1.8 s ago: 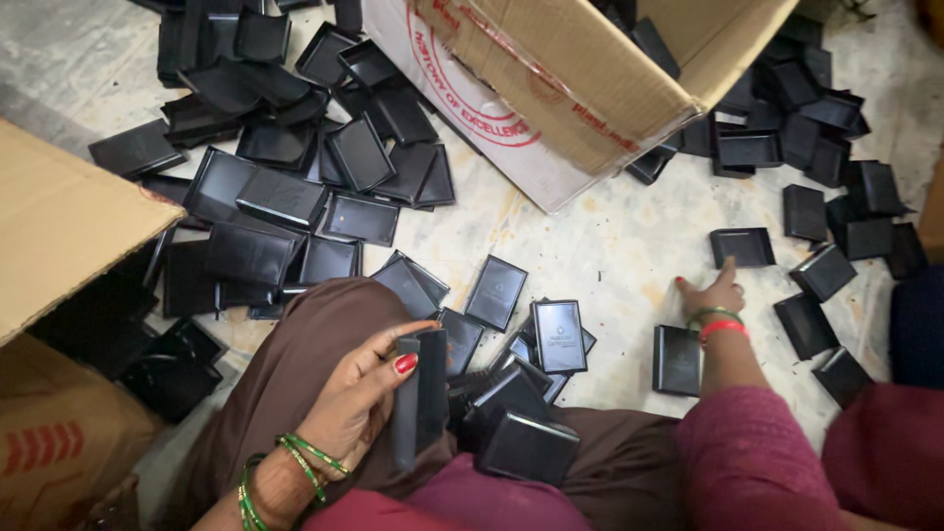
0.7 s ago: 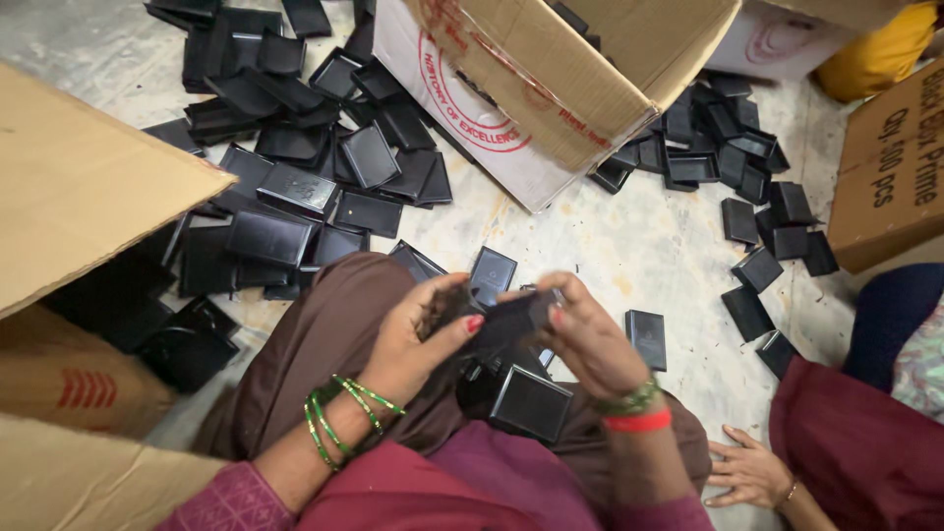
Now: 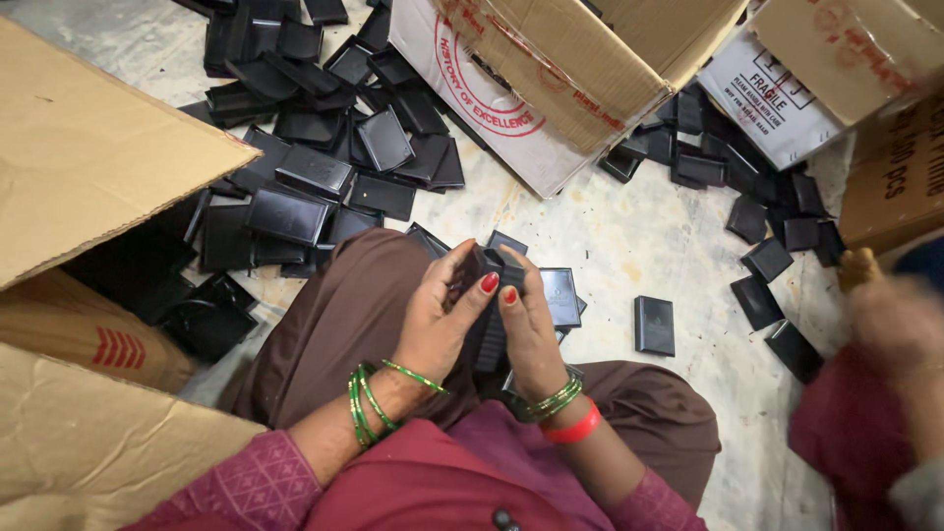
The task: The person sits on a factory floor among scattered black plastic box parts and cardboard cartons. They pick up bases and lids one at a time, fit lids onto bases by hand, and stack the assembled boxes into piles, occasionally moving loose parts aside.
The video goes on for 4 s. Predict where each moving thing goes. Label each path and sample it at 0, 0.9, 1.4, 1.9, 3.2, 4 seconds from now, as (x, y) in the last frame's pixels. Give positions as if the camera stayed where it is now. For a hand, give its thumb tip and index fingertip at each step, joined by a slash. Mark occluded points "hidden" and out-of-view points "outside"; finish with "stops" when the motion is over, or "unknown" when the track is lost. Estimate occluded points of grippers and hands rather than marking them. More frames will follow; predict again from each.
black plastic box lid: (474, 292) (489, 324) (505, 331) (535, 349) (535, 349) hidden
black plastic box base: (497, 307) (505, 327) (505, 334) (535, 352) (535, 352) hidden
black plastic box lid: (655, 324) (655, 324) (655, 324) (654, 328) (615, 311) (536, 289)
black plastic box base: (314, 171) (314, 171) (314, 171) (314, 171) (325, 180) (502, 279)
left hand: (488, 283)/(476, 245) (496, 281)/(472, 290) (496, 261)/(456, 250) (278, 221)/(283, 189) (322, 207)/(327, 158) (498, 247)/(521, 256)
right hand: (508, 289)/(502, 252) (505, 313)/(492, 293) (516, 339)/(507, 315) (633, 301)/(691, 296) (593, 310)/(631, 273) (538, 275)/(542, 226)

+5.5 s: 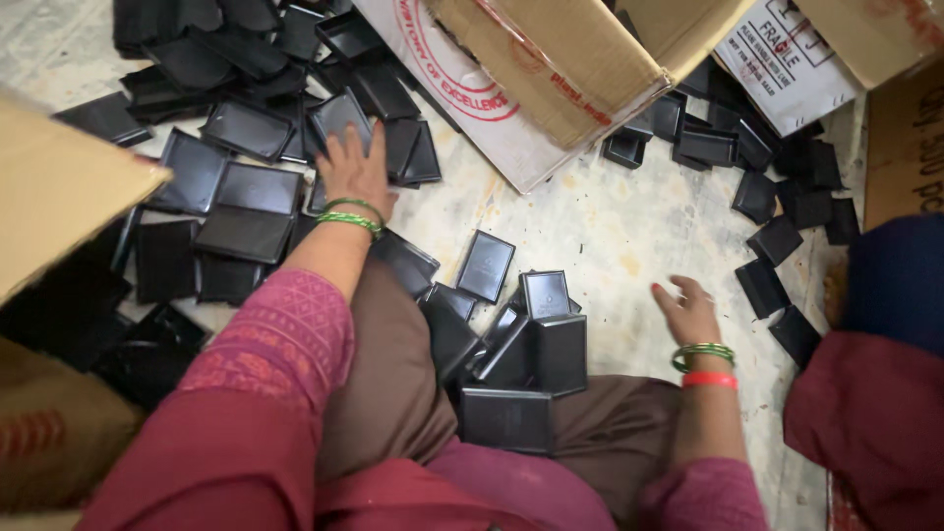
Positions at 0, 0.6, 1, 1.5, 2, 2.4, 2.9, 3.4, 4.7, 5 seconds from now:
black plastic box lid: (339, 121) (326, 127) (330, 125) (324, 120) (322, 131) (362, 176) (378, 310) (484, 314) (485, 321) (482, 326)
black plastic box half: (763, 288) (763, 281) (688, 261) (598, 272) stops
black plastic box half: (797, 336) (769, 310) (750, 292) (664, 289) stops
black plastic box base: (774, 240) (774, 240) (774, 240) (784, 239) (730, 311) (692, 350) (622, 277) (516, 311) (505, 315) (489, 320)
left hand: (397, 193)/(376, 113) (379, 209)/(363, 145) (399, 202)/(373, 136) (390, 205)/(367, 138) (377, 205)/(347, 167) (330, 174)/(314, 157) (388, 327)/(370, 268) (477, 274)/(504, 267) (463, 276)/(463, 269) (487, 283)/(449, 275)
right hand: (649, 284)/(671, 273) (738, 285)/(803, 290) (655, 290)/(703, 260) (710, 242)/(759, 230) (693, 329)/(707, 323) (669, 359)/(720, 334) (647, 283)/(617, 253) (515, 328)/(536, 246) (524, 315)/(496, 280) (484, 352)/(495, 316)

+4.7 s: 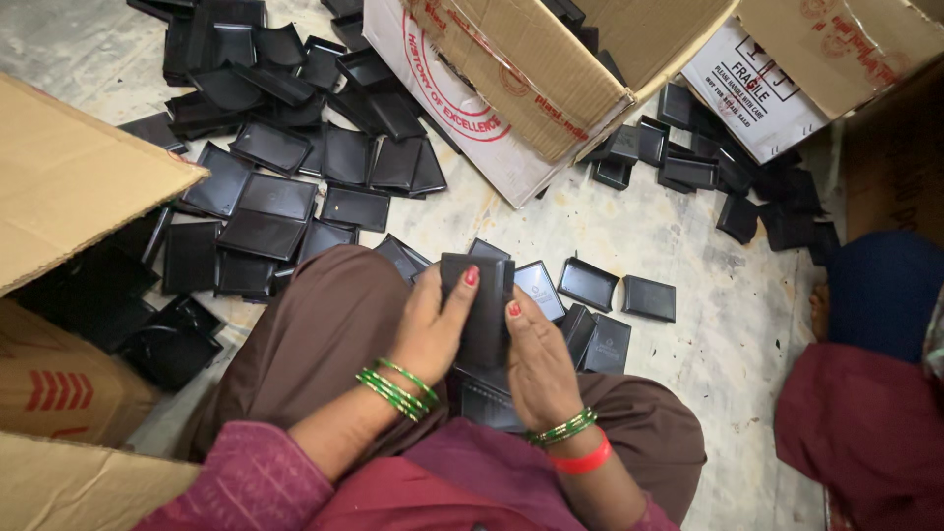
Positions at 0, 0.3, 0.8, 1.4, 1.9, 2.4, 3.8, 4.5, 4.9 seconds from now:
black plastic box lid: (476, 310) (474, 316) (472, 348) (452, 298) stops
black plastic box base: (497, 313) (483, 319) (472, 355) (433, 322) (433, 322) hidden hidden hidden hidden
black plastic box lid: (395, 162) (395, 162) (395, 162) (395, 162) (395, 162) (407, 172) (382, 182) (412, 174) (417, 237)
black plastic box base: hidden hidden hidden hidden hidden hidden (685, 226) (643, 222) (605, 217)
left hand: (459, 273)/(460, 271) (481, 281)/(447, 276) (488, 321)/(452, 298) (429, 179)/(380, 128) (443, 206)/(383, 157) (430, 185)/(393, 165) (400, 196)/(364, 165) (426, 181)/(376, 149) (428, 222)/(386, 208)
right hand: (513, 307)/(490, 279) (477, 347)/(488, 314) (633, 280)/(653, 250) (628, 324)/(644, 285) (611, 305)/(659, 285) (589, 164)/(617, 138) (661, 196)/(707, 179) (627, 259)/(640, 247) (631, 219)/(626, 222)

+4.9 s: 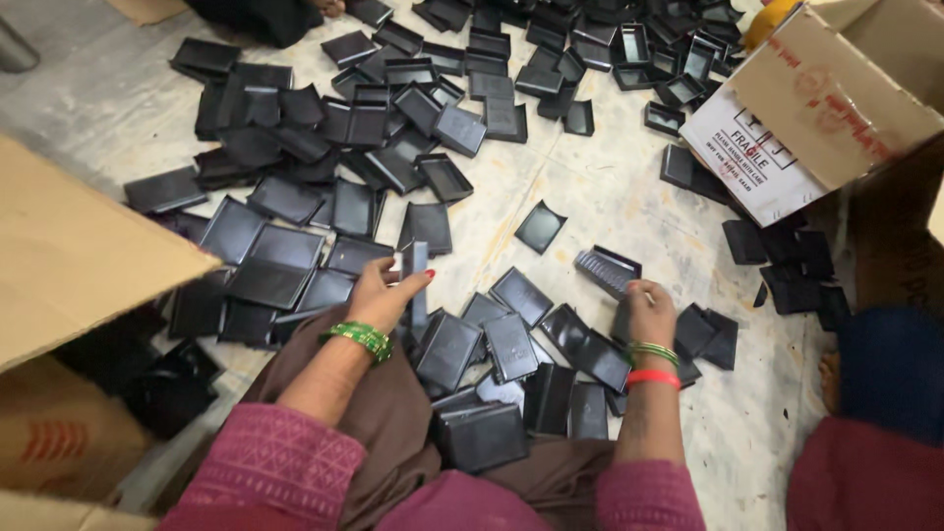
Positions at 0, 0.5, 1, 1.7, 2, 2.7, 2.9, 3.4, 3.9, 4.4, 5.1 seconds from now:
black plastic box lid: (417, 288) (457, 279) (492, 299) (514, 300) (487, 308) (508, 352) stops
black plastic box base: (605, 274) (496, 309) (524, 291) (521, 296) (491, 312) (507, 355) (507, 355) (507, 355) (507, 355) hidden hidden
black plastic box lid: hidden (613, 312) (613, 312) (613, 312) (613, 312) (601, 306) (597, 305) (593, 331) (677, 310) (701, 312) (547, 296)
black plastic box base: hidden (627, 258) (627, 258) (627, 258) (627, 258) (627, 258) (627, 258) (627, 258) (627, 258) (631, 280) (562, 274)
left hand: (428, 274)/(390, 258) (467, 269)/(459, 273) (498, 309)/(497, 285) (525, 314)/(493, 277) (498, 292)/(459, 301) (510, 315)/(501, 285) (514, 255)/(548, 230) (501, 276)/(510, 249) (529, 258)/(529, 260) (601, 338)/(580, 290) (514, 281)/(501, 256)
right hand: (631, 277)/(626, 279) (520, 328)/(528, 326) (521, 302)/(532, 270) (551, 299)/(523, 273) (516, 299)/(501, 286) (565, 335)/(574, 325) (573, 328)/(577, 328) (570, 332)/(573, 327) (701, 310)/(698, 304) (746, 325)/(716, 281) (539, 299)/(528, 261)

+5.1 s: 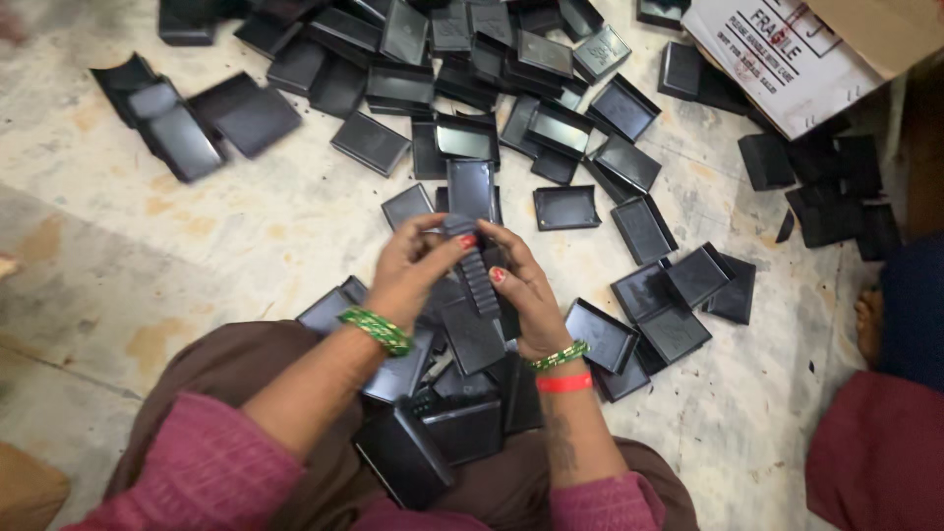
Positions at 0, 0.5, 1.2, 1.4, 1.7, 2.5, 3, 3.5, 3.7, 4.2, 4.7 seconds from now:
black plastic box lid: (499, 273) (508, 272) (495, 274) (501, 265) (485, 281) (477, 362) stops
black plastic box base: (472, 273) (490, 267) (488, 271) (499, 259) (481, 281) (477, 366) (477, 366) hidden hidden hidden hidden
black plastic box lid: (409, 209) (409, 209) (409, 209) (409, 209) (409, 209) (431, 234) (493, 237) (509, 258) (508, 253) (512, 248) (487, 268)
black plastic box base: (599, 333) (599, 333) (599, 333) (599, 333) (599, 333) (580, 318) (513, 256) (527, 253) (528, 249) (526, 248) (493, 270)
left hand: (465, 252)/(452, 219) (479, 250)/(483, 236) (490, 256)/(475, 232) (516, 266)/(484, 232) (489, 260)/(468, 260) (431, 258)/(444, 205) (501, 232)/(492, 216) (518, 260)/(492, 218) (521, 264)/(494, 219) (523, 254)/(492, 218) (482, 209)/(462, 231)
right hand: (493, 275)/(482, 224) (510, 249)/(500, 223) (498, 250)/(494, 221) (540, 250)/(502, 226) (518, 239)/(511, 247) (596, 301)/(598, 295) (530, 247)/(537, 233) (554, 236)/(531, 206) (562, 236)/(530, 206) (554, 243)/(525, 213) (510, 254)/(507, 220)

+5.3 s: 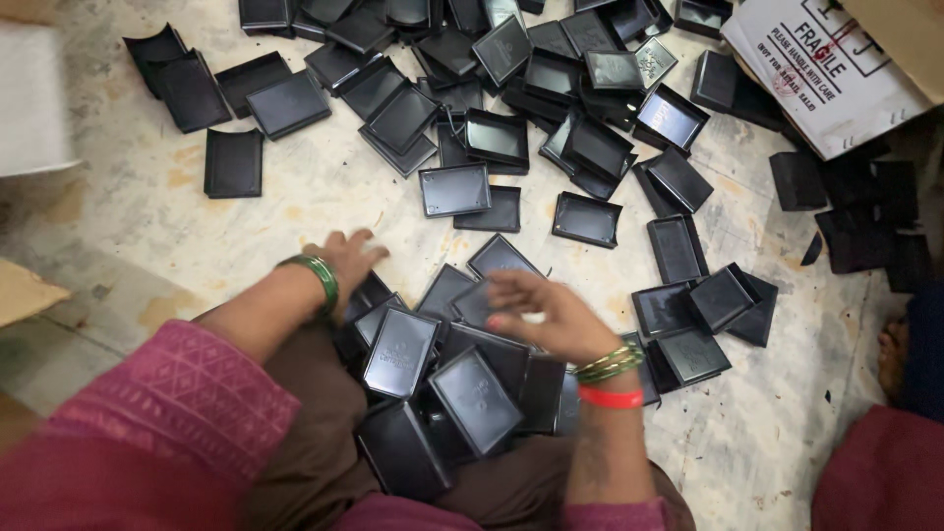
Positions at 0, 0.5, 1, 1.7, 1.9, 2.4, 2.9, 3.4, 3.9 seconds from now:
black plastic box lid: (358, 299) (355, 289) (501, 273) (482, 264) (473, 240) (358, 201) (346, 222) stops
black plastic box half: hidden hidden (512, 280) (501, 271) (553, 265) (740, 281) (741, 305) stops
black plastic box base: (723, 298) (723, 298) (723, 298) (723, 298) (723, 298) (724, 291) (518, 248) (479, 284) (480, 272)
left hand: (340, 313)/(380, 256) (328, 325)/(344, 276) (516, 270)/(497, 251) (501, 241)/(484, 243) (500, 241)/(476, 228) (404, 227)/(349, 193) (485, 195)/(509, 212) (461, 223)/(488, 239) (449, 223)/(481, 235)
right hand: (492, 329)/(486, 277) (544, 283)/(549, 256) (542, 249)/(502, 223) (486, 273)/(496, 225) (530, 283)/(560, 220) (709, 279)/(774, 280) (519, 286)/(559, 228) (482, 272)/(506, 222) (473, 274)/(487, 229)

